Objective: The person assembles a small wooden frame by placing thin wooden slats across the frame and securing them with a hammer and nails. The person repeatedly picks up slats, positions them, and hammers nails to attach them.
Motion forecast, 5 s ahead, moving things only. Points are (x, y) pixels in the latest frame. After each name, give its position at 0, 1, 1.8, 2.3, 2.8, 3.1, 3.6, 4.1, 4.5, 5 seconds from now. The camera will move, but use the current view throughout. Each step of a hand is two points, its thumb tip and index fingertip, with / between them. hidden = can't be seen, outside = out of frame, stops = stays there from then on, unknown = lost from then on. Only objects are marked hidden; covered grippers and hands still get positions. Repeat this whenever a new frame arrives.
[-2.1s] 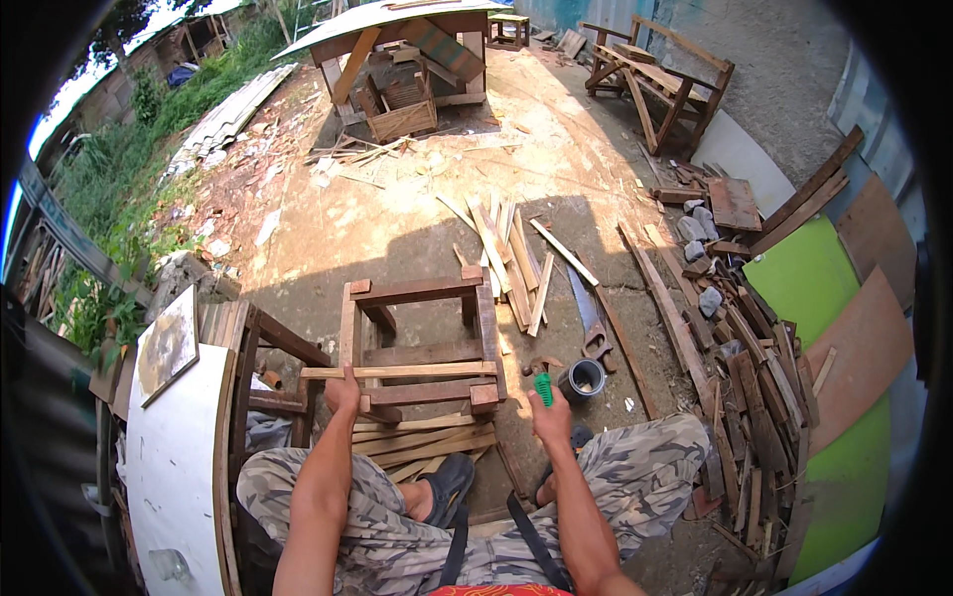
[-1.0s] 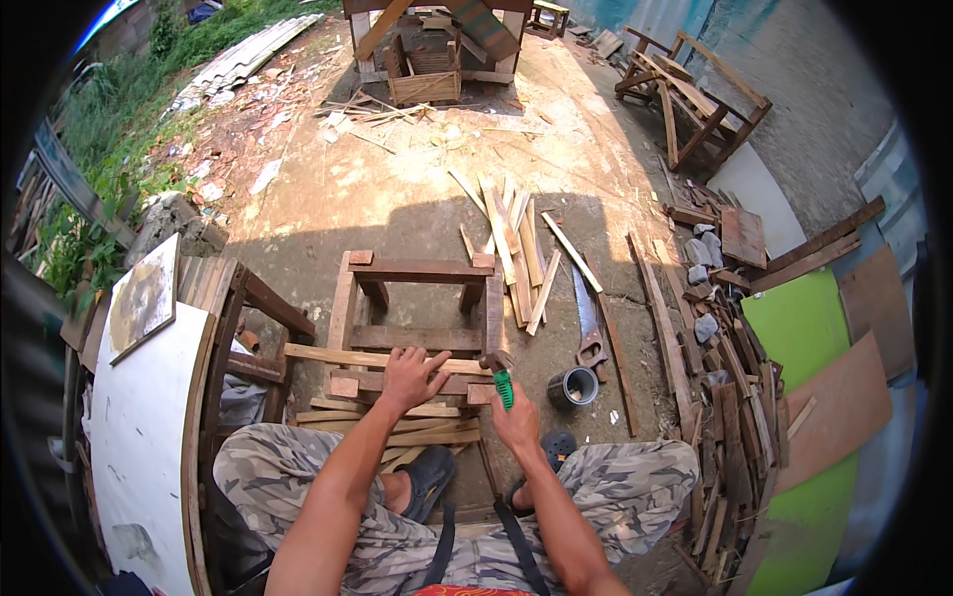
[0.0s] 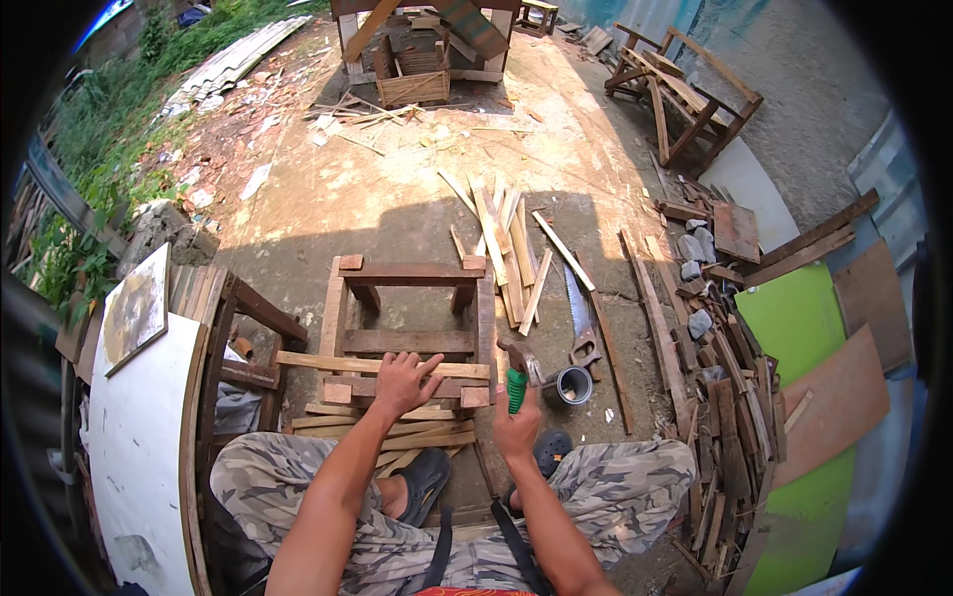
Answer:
claw hammer with green and yellow handle: (515, 387) (544, 392) (525, 407) (553, 442) (564, 420) (573, 403) (536, 399) (513, 380) (502, 365) (506, 362)
long pale wooden slat: (381, 365) (382, 372) (390, 377) stops
short dark wood strip: (484, 469) (484, 469) (484, 469) (492, 473) (499, 477) (498, 462) (461, 376) (469, 370) (472, 379) (482, 380)
left hand: (440, 377)/(440, 358) (442, 378)/(441, 364) (454, 408)/(457, 397) (486, 474)/(498, 467) (490, 472)/(488, 467) (482, 465)/(477, 451) (457, 398)/(447, 389) (479, 392)/(459, 376) (487, 391)/(465, 375) (495, 394)/(474, 375)
right hand: (497, 391)/(506, 385) (529, 396)/(538, 400) (523, 404)/(523, 414) (549, 435)/(547, 444) (564, 418)/(560, 424) (570, 398)/(570, 403) (536, 400)/(529, 398) (511, 377)/(505, 380) (504, 362)/(498, 365) (508, 362)/(508, 367)

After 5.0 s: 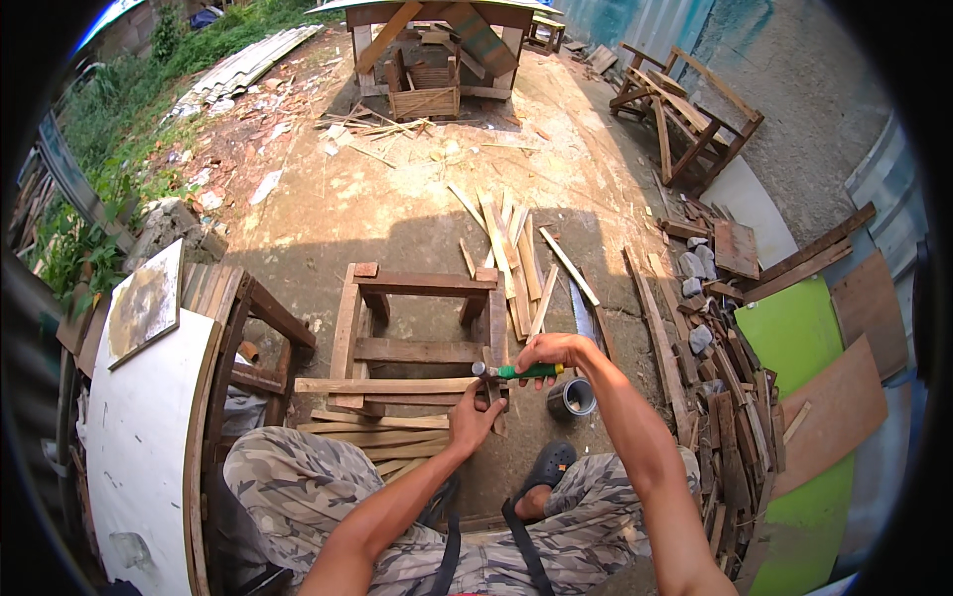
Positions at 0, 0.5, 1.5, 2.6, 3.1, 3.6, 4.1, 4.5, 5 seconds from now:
claw hammer with green and yellow handle: (517, 371) (510, 374) (465, 367) (502, 367) (533, 412) (514, 404) (540, 401) (510, 421) (507, 416)
long pale wooden slat: (396, 386) (396, 386) (396, 384) (408, 382) (403, 381) (387, 358) (381, 334) (402, 373) (404, 379)
left hand: (505, 402)/(483, 384) (496, 388)/(478, 372) (484, 373)/(471, 375) (512, 390)/(482, 395) (467, 377)/(453, 367) (418, 364)/(414, 347) (363, 312)/(348, 315) (379, 365)/(381, 379) (409, 380)/(397, 386)
right hand: (518, 371)/(517, 376) (509, 374)/(518, 377) (505, 314)/(493, 302) (569, 369)/(562, 374) (513, 393)/(528, 396) (496, 391)/(513, 388) (522, 384)/(540, 380) (490, 415)/(509, 407) (484, 406)/(504, 401)

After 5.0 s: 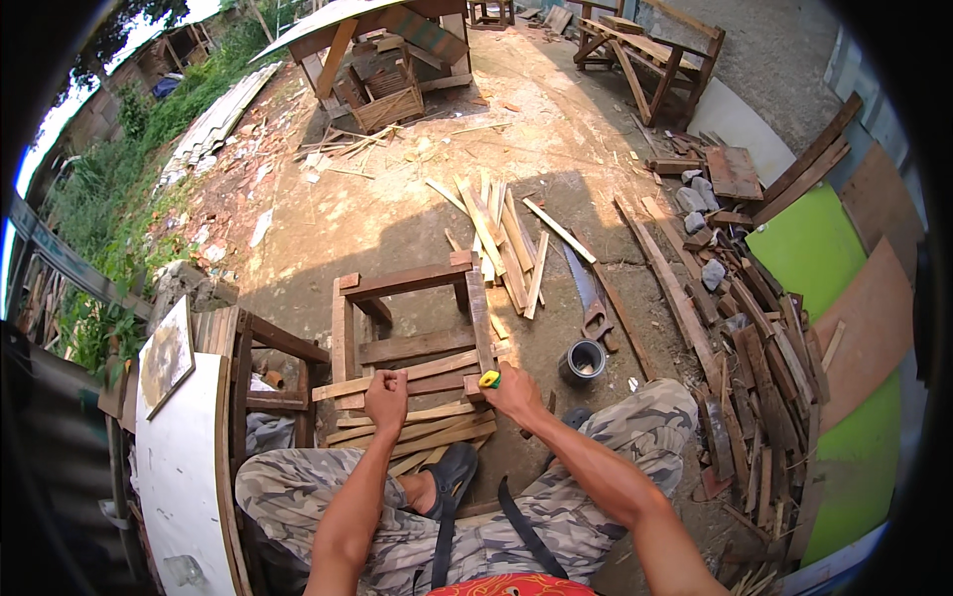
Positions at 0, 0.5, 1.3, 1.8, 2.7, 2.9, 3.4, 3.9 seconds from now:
claw hammer with green and yellow handle: (506, 392) (536, 361) (514, 333) (492, 337) (453, 351) (453, 350) (435, 340) (446, 341)
left hand: (407, 374)/(398, 381) (494, 376)/(480, 349) (501, 367)/(488, 367) (488, 358)/(466, 343) (482, 349)/(473, 349) (473, 354)/(469, 358) (458, 343)/(457, 352) (467, 351)/(466, 358)
right hand: (481, 385)/(502, 377) (514, 328)/(524, 341) (531, 299)/(533, 316) (501, 301)/(502, 311) (454, 285)/(441, 275) (488, 300)/(481, 292) (484, 366)/(486, 356) (531, 342)/(535, 340)

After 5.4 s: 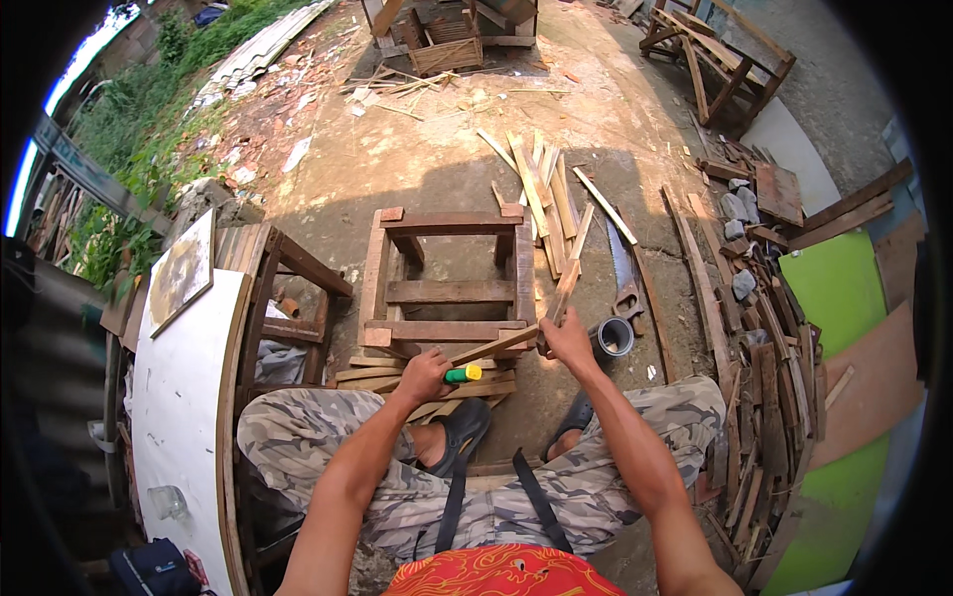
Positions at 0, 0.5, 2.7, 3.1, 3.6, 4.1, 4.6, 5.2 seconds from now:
claw hammer with green and yellow handle: (451, 375) (441, 389) (468, 220) stops
long pale wooden slat: (484, 350) (591, 285) (515, 242) stops
short dark wood strip: (561, 298) (578, 310) (555, 392) stops
shorter pale wooden slat: (581, 235) (581, 235) (581, 235) (579, 236) (567, 203) stops
left hand: (452, 385)/(447, 375) (436, 404)/(431, 391) (475, 225)/(460, 218) stops
right hand: (543, 320)/(557, 318) (567, 314)/(578, 310) (550, 330)/(548, 342) (567, 283)/(561, 288) (557, 261)/(558, 260) (567, 270)/(573, 269) (544, 271)/(555, 271) (551, 289)/(558, 287)

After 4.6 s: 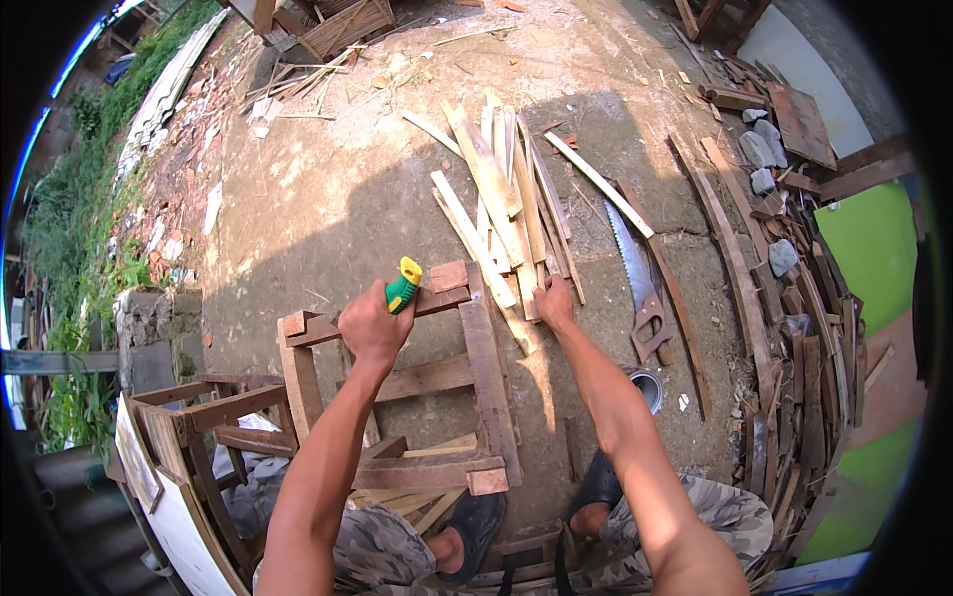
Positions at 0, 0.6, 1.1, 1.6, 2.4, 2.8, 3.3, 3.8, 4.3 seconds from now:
claw hammer with green and yellow handle: (399, 292) (400, 292) (401, 282) (380, 344) (542, 504) (546, 500) (598, 464) (555, 453) (529, 467)
long pale wooden slat: (529, 206) (541, 226) (609, 248) (436, 340) (385, 459) (383, 459) (398, 420) (391, 425) (392, 429)
left hand: (416, 287)/(387, 299) (415, 288)/(387, 300) (414, 284)/(387, 291) (404, 356)/(380, 341) (531, 516)/(518, 481) (514, 509)/(522, 467) (463, 438)/(457, 416) (458, 442)/(454, 420) (458, 445)/(454, 425)
right hand: (533, 289)/(548, 282) (547, 310)/(555, 300) (598, 342)/(610, 330) (569, 385)/(562, 358) (526, 507)/(541, 491) (544, 534)/(554, 504) (588, 476)/(602, 448) (538, 463)/(557, 442) (529, 467)/(543, 448)

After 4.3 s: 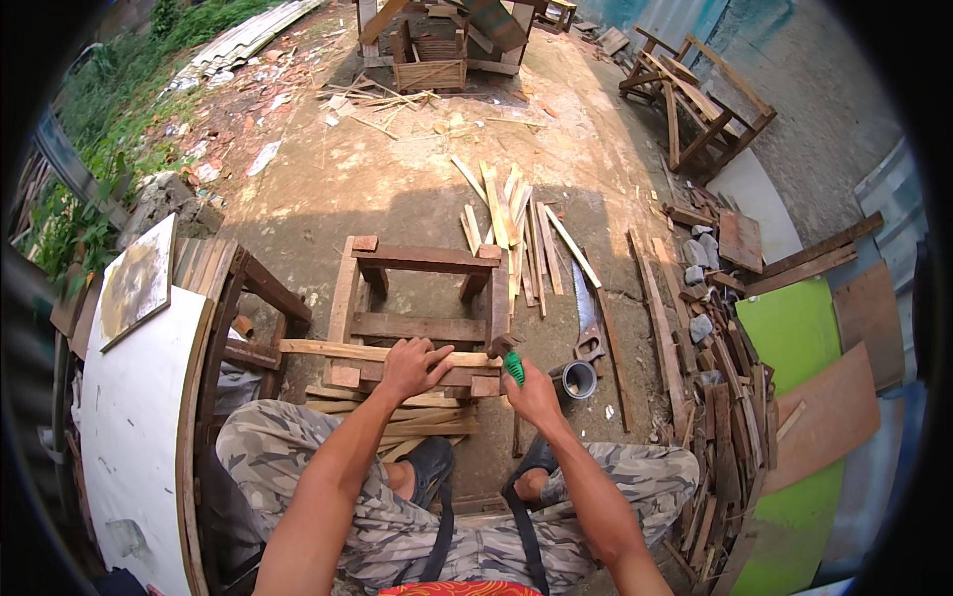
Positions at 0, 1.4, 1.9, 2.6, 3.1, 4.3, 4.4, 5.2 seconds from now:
claw hammer with green and yellow handle: (514, 367) (524, 352) (543, 361) (512, 368) (503, 374) (540, 400) (539, 400) (532, 380)
left hand: (450, 366)/(451, 350) (452, 365)/(451, 349) (450, 365)/(449, 348) (451, 364)/(450, 348) (450, 363)/(447, 349) (341, 325)/(322, 331) (368, 328)/(350, 318) (446, 364)/(448, 342)
right hand: (516, 362)/(525, 355) (514, 363)/(523, 358) (520, 366)/(525, 367) (498, 377)/(505, 371) (498, 387)/(509, 383) (525, 403)/(525, 411) (525, 403)/(524, 410) (514, 379)/(523, 378)

